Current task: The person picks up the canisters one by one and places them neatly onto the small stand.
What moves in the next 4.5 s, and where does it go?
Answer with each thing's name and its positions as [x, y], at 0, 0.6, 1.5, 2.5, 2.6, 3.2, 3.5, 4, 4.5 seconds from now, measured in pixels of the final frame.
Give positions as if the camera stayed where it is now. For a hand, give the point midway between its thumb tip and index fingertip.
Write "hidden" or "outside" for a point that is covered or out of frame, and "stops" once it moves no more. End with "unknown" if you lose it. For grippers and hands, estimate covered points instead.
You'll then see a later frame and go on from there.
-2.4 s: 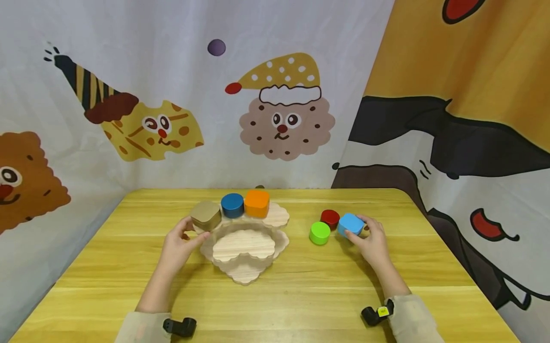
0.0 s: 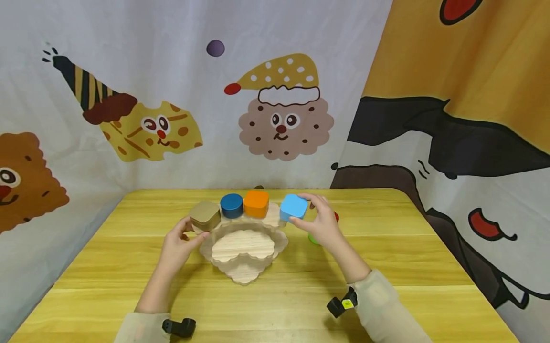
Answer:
light blue square canister: [293, 208] [285, 207] [280, 209] stops
right hand: [294, 208] [286, 206] [282, 207] [308, 210] [314, 211] [338, 214] [341, 216] [335, 217] [334, 218]

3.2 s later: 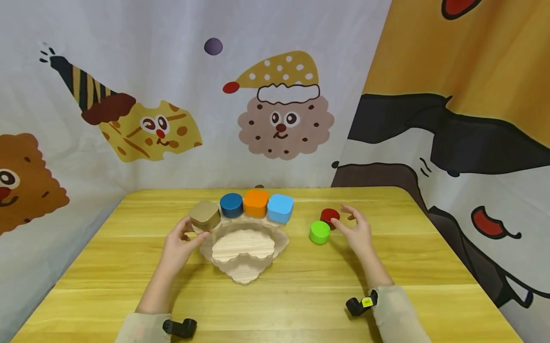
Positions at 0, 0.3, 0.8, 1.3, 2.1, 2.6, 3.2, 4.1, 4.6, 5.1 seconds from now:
red round canister: [329, 218] [329, 218] [329, 218] [330, 218] [334, 217] [336, 214] [338, 207] [327, 205] [311, 210] [280, 217]
right hand: [339, 213] [342, 215] [336, 216] [335, 217] [337, 217] [339, 214] [341, 207] [332, 204] [310, 209] [280, 217]

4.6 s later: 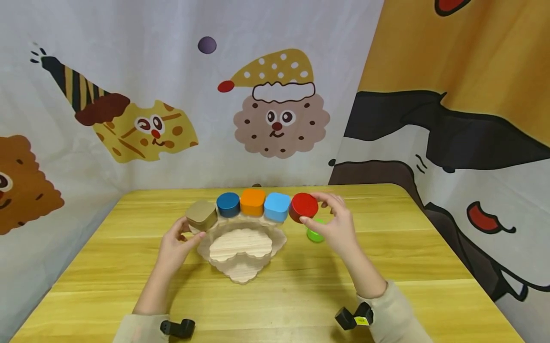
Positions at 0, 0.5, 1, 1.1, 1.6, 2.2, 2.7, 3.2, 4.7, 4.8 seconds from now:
red round canister: [303, 208] [275, 216] [255, 222] [252, 223] [238, 228] [230, 235] [225, 238] [223, 241] stops
right hand: [307, 207] [277, 216] [256, 221] [252, 222] [238, 228] [229, 233] [225, 238] [222, 241] [259, 243] [264, 243]

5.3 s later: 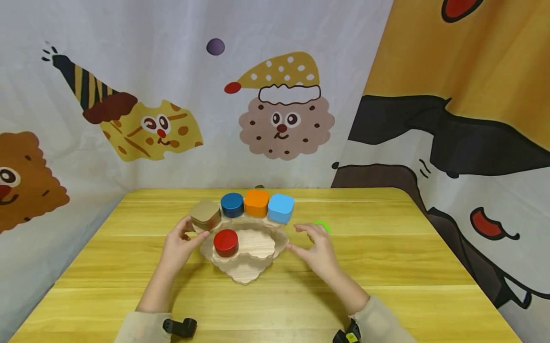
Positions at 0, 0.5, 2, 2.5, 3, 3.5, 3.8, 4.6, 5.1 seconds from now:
green round canister: [322, 228] [322, 228] [319, 231] [319, 231] [318, 229] [311, 228] [309, 227] [288, 234] [271, 238]
right hand: [292, 238] [311, 227] [321, 229] [322, 229] [319, 228] [313, 228] [311, 227] [289, 234] [270, 238]

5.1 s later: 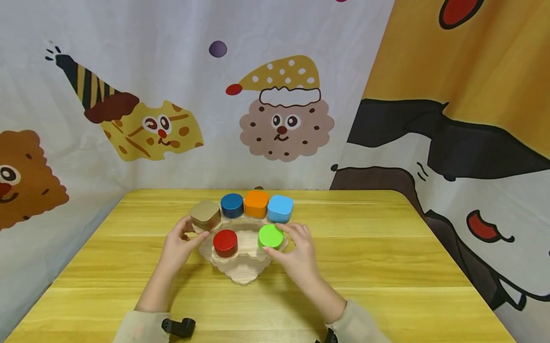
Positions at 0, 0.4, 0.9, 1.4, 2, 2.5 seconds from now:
green round canister: [271, 238] [261, 240] stops
right hand: [270, 238] [260, 240] [257, 241] [256, 241] [258, 241] [269, 242]

